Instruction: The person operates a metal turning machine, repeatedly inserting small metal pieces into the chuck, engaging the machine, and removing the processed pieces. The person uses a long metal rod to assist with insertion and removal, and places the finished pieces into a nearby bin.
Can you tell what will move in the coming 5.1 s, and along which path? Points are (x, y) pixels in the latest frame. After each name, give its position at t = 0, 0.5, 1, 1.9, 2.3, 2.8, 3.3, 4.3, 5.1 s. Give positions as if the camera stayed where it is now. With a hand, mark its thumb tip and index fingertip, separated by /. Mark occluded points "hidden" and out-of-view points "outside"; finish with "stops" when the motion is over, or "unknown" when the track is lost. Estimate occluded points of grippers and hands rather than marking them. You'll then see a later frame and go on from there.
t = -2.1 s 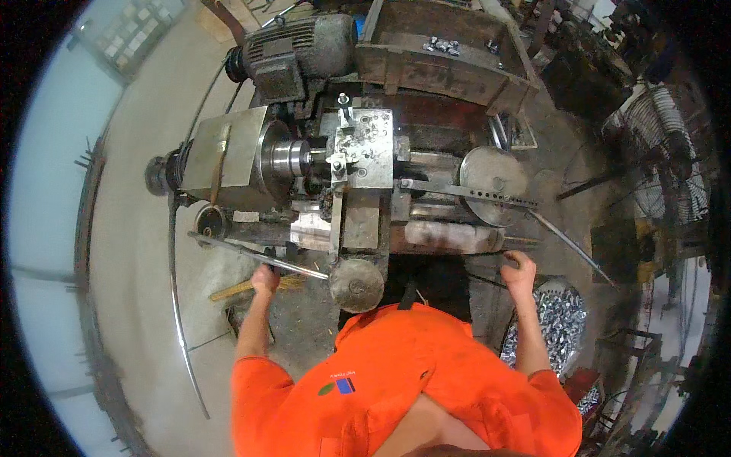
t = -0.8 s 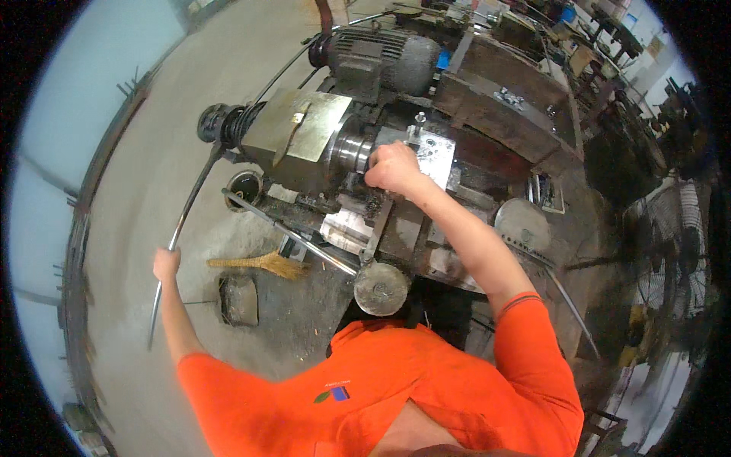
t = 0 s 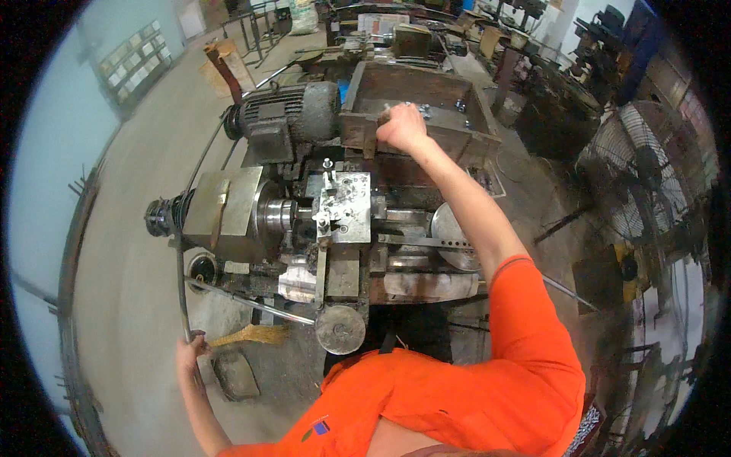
long curved steel clamping lever: (183, 303) (176, 305) (178, 302) (184, 294) (184, 294) (191, 330) (190, 326) (165, 325) (165, 325)
steel feed lever with large disc: (565, 291) (565, 291) (565, 291) (565, 291) (565, 291) (565, 291) (565, 291) (565, 291) (506, 305)
small shiny metal piece: hidden hidden hidden (525, 331) (388, 232) (308, 211) (298, 209) (307, 215) (307, 215)
left hand: (200, 337)/(199, 335) (184, 332)/(172, 325) (242, 291)/(237, 277) (245, 310)/(239, 296) (210, 320)/(203, 306) (209, 365)/(202, 369) (204, 357)/(199, 365) (264, 320)/(255, 312) (217, 284)/(224, 295)
right hand: (383, 132)/(386, 122) (531, 260)/(531, 249) (516, 334)/(518, 331) (525, 337)/(525, 331) (419, 256)/(393, 244) (313, 223)/(310, 219) (300, 213)/(305, 209) (457, 252)/(455, 242) (511, 343)/(520, 334)

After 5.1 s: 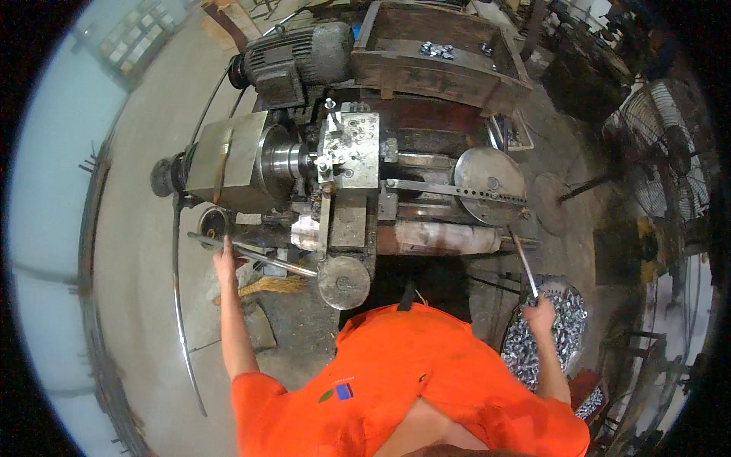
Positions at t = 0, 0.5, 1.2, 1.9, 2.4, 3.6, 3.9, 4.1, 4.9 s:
long curved steel clamping lever: (176, 286) (176, 286) (176, 286) (176, 286) (180, 267) (197, 274) (193, 256) (193, 247) (195, 290)
steel feed lever with large disc: (525, 266) (508, 275) (570, 242) (575, 251) stops
small shiny metal piece: (312, 159) (312, 159) (312, 159) (312, 159) (312, 159) (309, 158) (413, 48) hidden hidden
left hand: (226, 236)/(234, 247) (232, 234)/(237, 242) (239, 254)/(242, 259) (273, 271)/(266, 269) (186, 271)/(178, 268) (216, 302)/(210, 306) (213, 280)/(209, 281) (207, 276)/(206, 277) (194, 275)/(198, 274)
right hand: (528, 308)/(538, 299) (505, 319)/(507, 314) (531, 244)/(551, 220) (507, 253)/(506, 239) (328, 168)/(323, 156) (315, 170)/(320, 162) (407, 69)/(405, 53) (434, 77)/(430, 60) (540, 305)/(543, 305)

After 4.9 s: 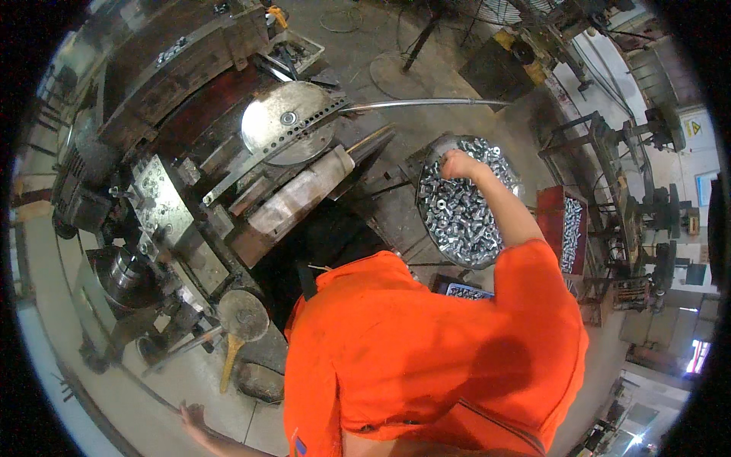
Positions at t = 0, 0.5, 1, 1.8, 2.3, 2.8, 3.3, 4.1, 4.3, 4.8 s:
long curved steel clamping lever: (148, 390) (148, 390) (148, 390) (148, 390) (190, 395) (170, 418) stops
steel feed lever with large disc: (428, 103) (428, 103) (428, 103) (428, 103) (428, 103) (428, 103) (428, 103) (389, 163) (379, 171) (389, 156)
small shiny metal piece: hidden (392, 151) (223, 275) (142, 240) (139, 243) (135, 242) (142, 249) stops
left hand: (180, 404)/(182, 399) (167, 396)/(158, 391) (203, 277)/(228, 273) (196, 426)/(185, 425) (217, 418)/(213, 421) (188, 439)/(185, 438) (216, 343)/(207, 338) (164, 351)/(167, 350) (163, 351)/(168, 349) (164, 355)/(174, 356)
right hand: (443, 172)/(446, 169) (407, 166)/(389, 158) (261, 290)/(229, 293) (147, 243)/(145, 239) (137, 250)/(142, 236) (141, 252)/(137, 244) (316, 157)/(301, 151) (419, 193)/(419, 179) (410, 205)/(413, 199) (422, 178)/(421, 160)

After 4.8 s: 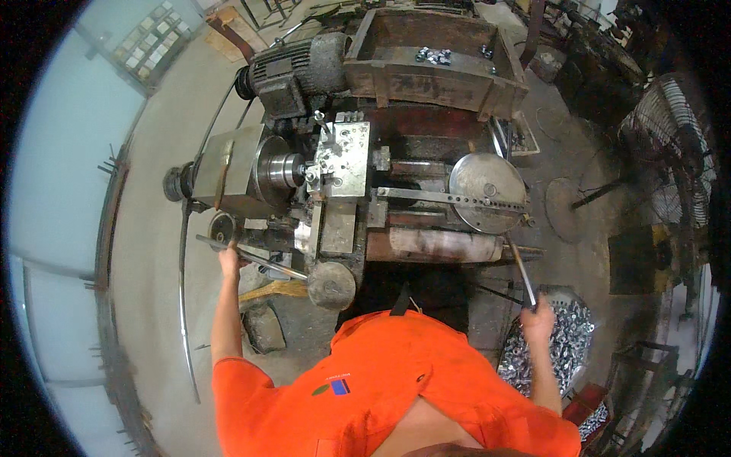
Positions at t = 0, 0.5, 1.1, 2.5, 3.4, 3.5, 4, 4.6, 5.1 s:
long curved steel clamping lever: (182, 280) (182, 280) (182, 280) (198, 266) (199, 255) stops
steel feed lever with large disc: (523, 274) (575, 260) stops
left hand: (234, 237)/(239, 246) (243, 253)/(247, 256) (285, 267)/(274, 269) (216, 295)/(210, 302) (209, 286)/(206, 279) (202, 286)/(203, 280) (195, 281)/(198, 275) (196, 274)/(198, 271) (204, 272)/(206, 268)
right hand: (529, 310)/(540, 296) (542, 261)/(561, 239) (509, 258)/(510, 246) (305, 184)/(307, 175) (505, 142)/(504, 126) (558, 199)/(559, 185) (542, 301)/(544, 301) (545, 307)/(550, 308) (549, 313)/(551, 311)

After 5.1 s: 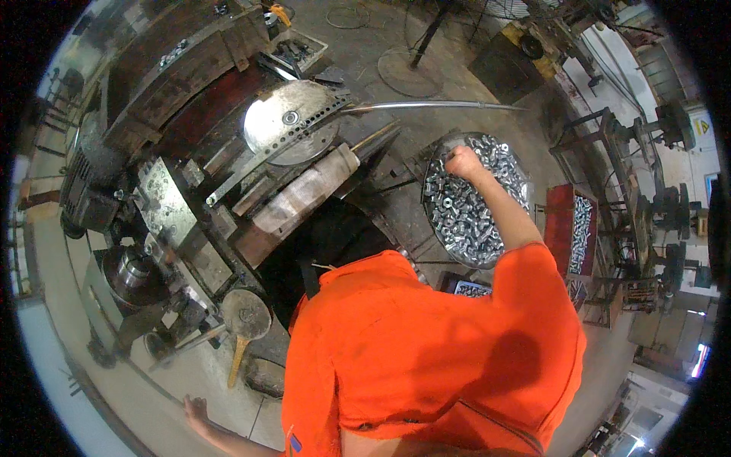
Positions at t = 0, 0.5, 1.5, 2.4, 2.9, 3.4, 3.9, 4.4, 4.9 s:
long curved steel clamping lever: (158, 386) (158, 386) (158, 386) (193, 414) (185, 415) (161, 417) (177, 420) stops
steel feed lever with large disc: (436, 104) (436, 104) (436, 104) (436, 104) (436, 104) (436, 104) (436, 104) (399, 130) (383, 171)
sliding steel tool block: (167, 202) (167, 202) (167, 202) (167, 202) (167, 202) (167, 202) (167, 202) (155, 221) (161, 212)
small shiny metal piece: hidden hidden (202, 260) (145, 245) (142, 245) (143, 253) stops
left hand: (187, 399)/(185, 394) (193, 403)/(187, 404) (191, 257)/(209, 259) (223, 427)/(218, 426) (214, 436)/(215, 438) (172, 414)/(166, 419) (213, 347)/(209, 341) (168, 359)/(176, 358) (170, 350)/(171, 348)
right hand: (449, 162)/(450, 160) (449, 156)/(452, 149) (244, 279)/(217, 273) (153, 245)/(153, 239) (147, 250)/(150, 235) (158, 250)/(152, 246) (342, 119)/(335, 111) (439, 148)/(440, 136) (417, 208)/(422, 199)

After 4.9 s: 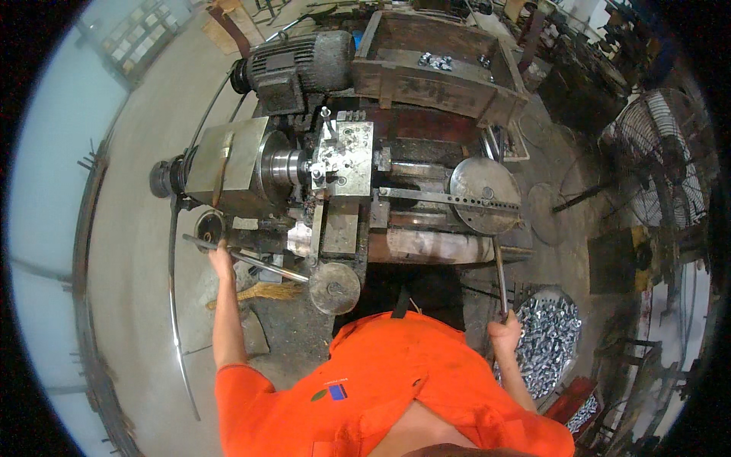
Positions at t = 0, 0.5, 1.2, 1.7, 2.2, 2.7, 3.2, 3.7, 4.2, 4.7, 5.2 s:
long curved steel clamping lever: (172, 286) (172, 286) (172, 286) (172, 286) (172, 286) (172, 283) (170, 282) (187, 270) (188, 265) (187, 262) (175, 248)
steel feed lever with large disc: (501, 280) (527, 261) (561, 261) stops
small shiny metal piece: (307, 167) (307, 167) (307, 167) (307, 167) (307, 167) (303, 164) (297, 166) (290, 167) (331, 128) hidden hidden
left hand: (223, 239)/(224, 238) (223, 240)/(223, 245) (266, 269)/(254, 272) (268, 273)/(258, 273) (249, 275)/(242, 276) (178, 298)/(172, 306) (173, 299)/(170, 304) (201, 305)/(192, 312) (202, 298)/(199, 300) (201, 293)/(197, 292) (189, 281)/(191, 277)
right hand: (496, 323)/(503, 320) (540, 290)/(549, 280) (532, 259)/(551, 241) (536, 252)/(546, 234) (414, 176)/(401, 153) (307, 180)/(309, 173) unknown

